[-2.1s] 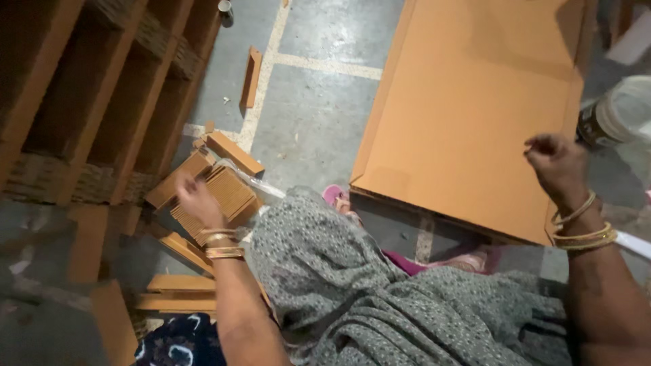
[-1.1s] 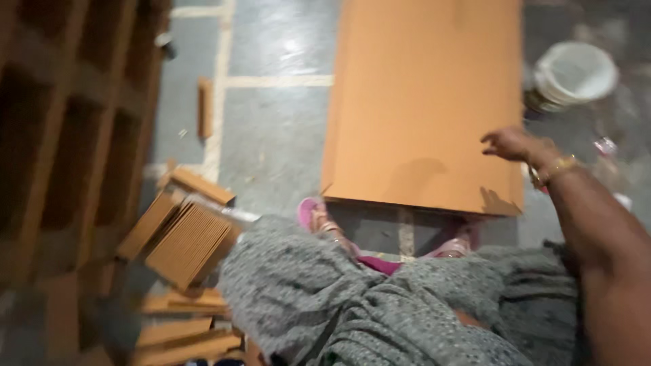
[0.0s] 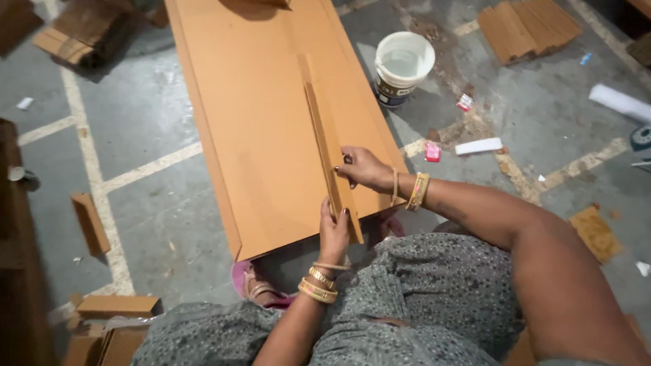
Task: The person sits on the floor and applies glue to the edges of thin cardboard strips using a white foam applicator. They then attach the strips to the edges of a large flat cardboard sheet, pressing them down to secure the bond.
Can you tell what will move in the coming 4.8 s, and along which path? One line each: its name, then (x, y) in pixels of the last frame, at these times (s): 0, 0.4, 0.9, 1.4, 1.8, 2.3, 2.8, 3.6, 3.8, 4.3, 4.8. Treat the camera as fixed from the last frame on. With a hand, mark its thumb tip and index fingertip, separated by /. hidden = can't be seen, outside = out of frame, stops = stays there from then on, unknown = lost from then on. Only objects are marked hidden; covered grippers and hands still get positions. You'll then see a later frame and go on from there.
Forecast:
long folded cardboard strip: (323, 153) (345, 180) (350, 164) (363, 161) (363, 161) (371, 149) (381, 144) (386, 128) (392, 116) (402, 109) (401, 112)
white foam applicator: (478, 146) (478, 146) (478, 146) (478, 146) (498, 158) (493, 53) (429, 65) (460, 53) (464, 46) (449, 63) (462, 63)
left hand: (344, 211)/(334, 197) (339, 223)/(331, 217) (328, 201)/(327, 192) (327, 191)/(334, 189) (327, 193)/(334, 192) (335, 183)/(342, 183) (341, 178)/(351, 177) (350, 164)/(357, 165) (360, 154)/(366, 155) (375, 149)/(382, 145) (372, 150)/(378, 147)
right hand: (335, 167)/(338, 166) (366, 164)/(369, 167) (510, 151)/(505, 152) (493, 151)/(500, 153) (495, 154)/(521, 162) (481, 62)/(486, 62) (421, 75)/(427, 68) (464, 53)/(458, 57) (469, 50)/(462, 54) (443, 68)/(447, 66) (453, 72)/(464, 67)

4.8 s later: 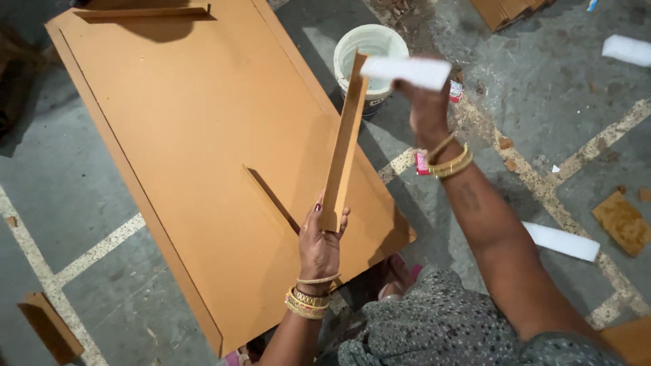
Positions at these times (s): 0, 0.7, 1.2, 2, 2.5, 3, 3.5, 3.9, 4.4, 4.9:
long folded cardboard strip: (345, 142) (348, 143) (336, 140) (312, 152) (316, 168) (310, 181) stops
white foam applicator: (406, 71) (398, 73) (367, 114) (320, 186) (302, 223) (315, 155) (333, 104) (332, 101) (316, 139) (282, 199)
left hand: (317, 207)/(327, 192) (317, 205)/(330, 193) (310, 204)/(324, 189) (293, 214)/(304, 200) (288, 223)/(302, 208) (286, 239)/(300, 225) (287, 238)/(301, 225) (288, 239)/(302, 223) (289, 237)/(303, 219) (288, 234)/(303, 217)
right hand: (403, 73)/(416, 60) (390, 89)/(401, 70) (373, 123)/(378, 104) (337, 190)/(339, 170) (320, 225)/(320, 204) (326, 155)/(332, 141) (333, 110)/(341, 99) (334, 107)/(343, 93) (334, 141)/(339, 124) (322, 191)/(322, 175)

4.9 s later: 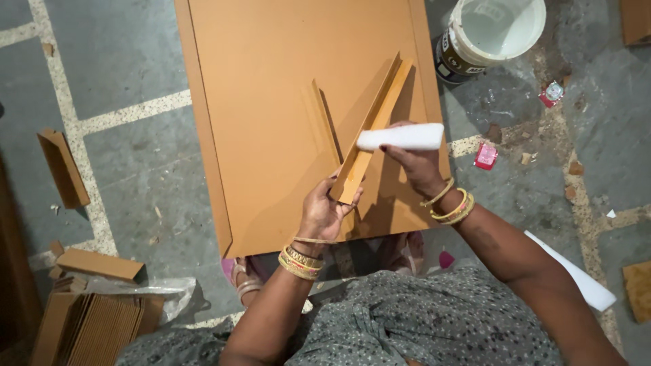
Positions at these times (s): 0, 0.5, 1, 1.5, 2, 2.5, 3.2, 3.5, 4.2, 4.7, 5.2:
long folded cardboard strip: (372, 128) (371, 127) (377, 131) (375, 130) (379, 131) (382, 134) (381, 134) (380, 142) (381, 135) (378, 138) (376, 138)
white foam applicator: (401, 137) (383, 178) (388, 183) (392, 175) (383, 202) (382, 168) (359, 189) (380, 133) (429, 41) (427, 47) (389, 110)
left hand: (331, 178)/(350, 167) (336, 179)/(350, 169) (338, 183)/(355, 173) (340, 184)/(357, 173) (340, 188)/(355, 175) (345, 189)/(355, 178) (345, 194)/(354, 181) (342, 193)/(354, 184) (339, 189)/(349, 188) stops
right hand: (386, 148)/(392, 132) (368, 189)/(373, 168) (370, 190)/(373, 173) (378, 184)/(387, 164) (366, 213)/(371, 194) (374, 182)/(382, 161) (360, 203)/(362, 175) (382, 142)/(386, 120) (429, 57)/(427, 37) (419, 65)/(418, 55) (388, 130)/(382, 110)

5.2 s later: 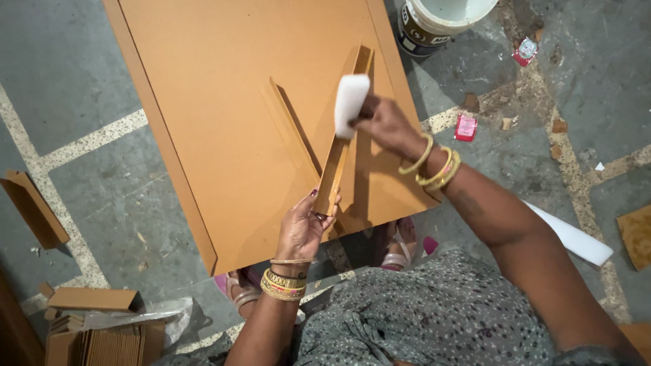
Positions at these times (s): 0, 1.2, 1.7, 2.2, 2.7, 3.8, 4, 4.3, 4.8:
white foam applicator: (350, 104) (372, 32) (366, 84) (346, 157) (345, 182) (371, 169) (356, 191) (370, 197) (370, 198)
left hand: (313, 195)/(325, 188) (312, 194)/(327, 188) (324, 193)/(338, 186) (325, 195)/(336, 190) (330, 194)/(343, 189) (332, 195)/(344, 193) (330, 196)/(343, 194) stops
right hand: (353, 124)/(344, 104) (377, 37)/(379, 19) (361, 106)/(362, 86) (347, 180)/(340, 161) (350, 203)/(345, 184) (372, 192)/(361, 166) (360, 209)/(350, 191) (361, 200)/(353, 189) (364, 200)/(356, 190)

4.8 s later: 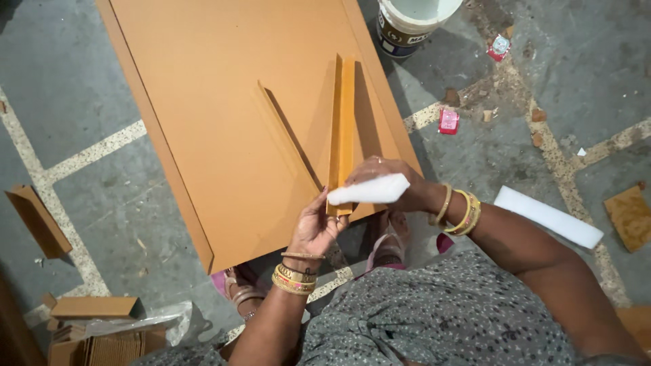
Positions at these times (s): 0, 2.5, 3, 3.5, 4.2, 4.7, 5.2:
long folded cardboard strip: (342, 135) (346, 103) stops
long folded cardboard strip: (295, 151) (307, 141) (301, 132) (404, 107) (401, 123) (375, 154) (371, 155)
white foam applicator: (369, 190) outside outside outside (447, 23) (412, 88) (421, 64)
left hand: (323, 191)/(339, 187) (331, 193)/(300, 177) (305, 188)/(297, 173) (381, 131)/(381, 113) (386, 172)/(376, 132) (352, 174)/(359, 160) (347, 173)/(358, 165)
right hand: (362, 192)/(354, 182) outside outside outside (443, 29)/(451, 17) (404, 100)/(406, 80) (414, 76)/(420, 52)

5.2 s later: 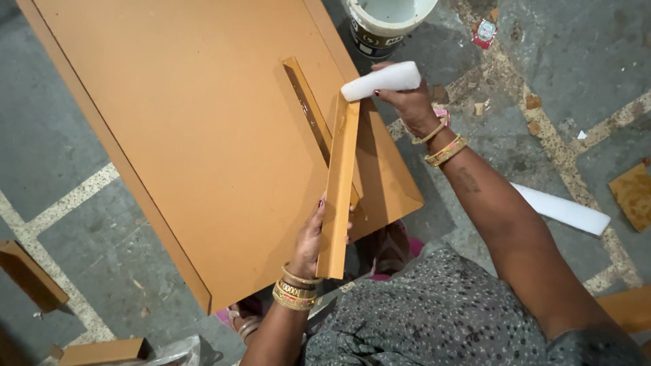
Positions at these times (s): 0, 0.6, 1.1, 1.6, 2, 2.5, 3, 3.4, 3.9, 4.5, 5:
long folded cardboard strip: (339, 185) (336, 189) (336, 185) (335, 184) (338, 184) (337, 184) (339, 180) (340, 178) (339, 180) (336, 186) (333, 164)
white foam applicator: (381, 80) (373, 92) (371, 116) (368, 152) (369, 179) (365, 219) (364, 240) (367, 268) (359, 229) (357, 250) (351, 180)
left hand: (322, 203)/(336, 190) (319, 201)/(333, 186) (318, 200)/(331, 184) (318, 199)/(333, 183) (303, 195)/(335, 184) (310, 197)/(335, 184) (323, 198)/(349, 196) (322, 195)/(346, 190) (323, 196)/(349, 192) (320, 202)/(349, 200) (319, 208)/(343, 202)
right hand: (377, 94)/(378, 69) (372, 106)/(370, 90) (370, 131)/(371, 116) (371, 164)/(369, 153) (372, 193)/(367, 175) (369, 235)/(359, 217) (369, 256)/(356, 237) (359, 272)/(348, 263) (350, 238)/(342, 230) (349, 248)/(338, 240) (344, 178)/(340, 163)

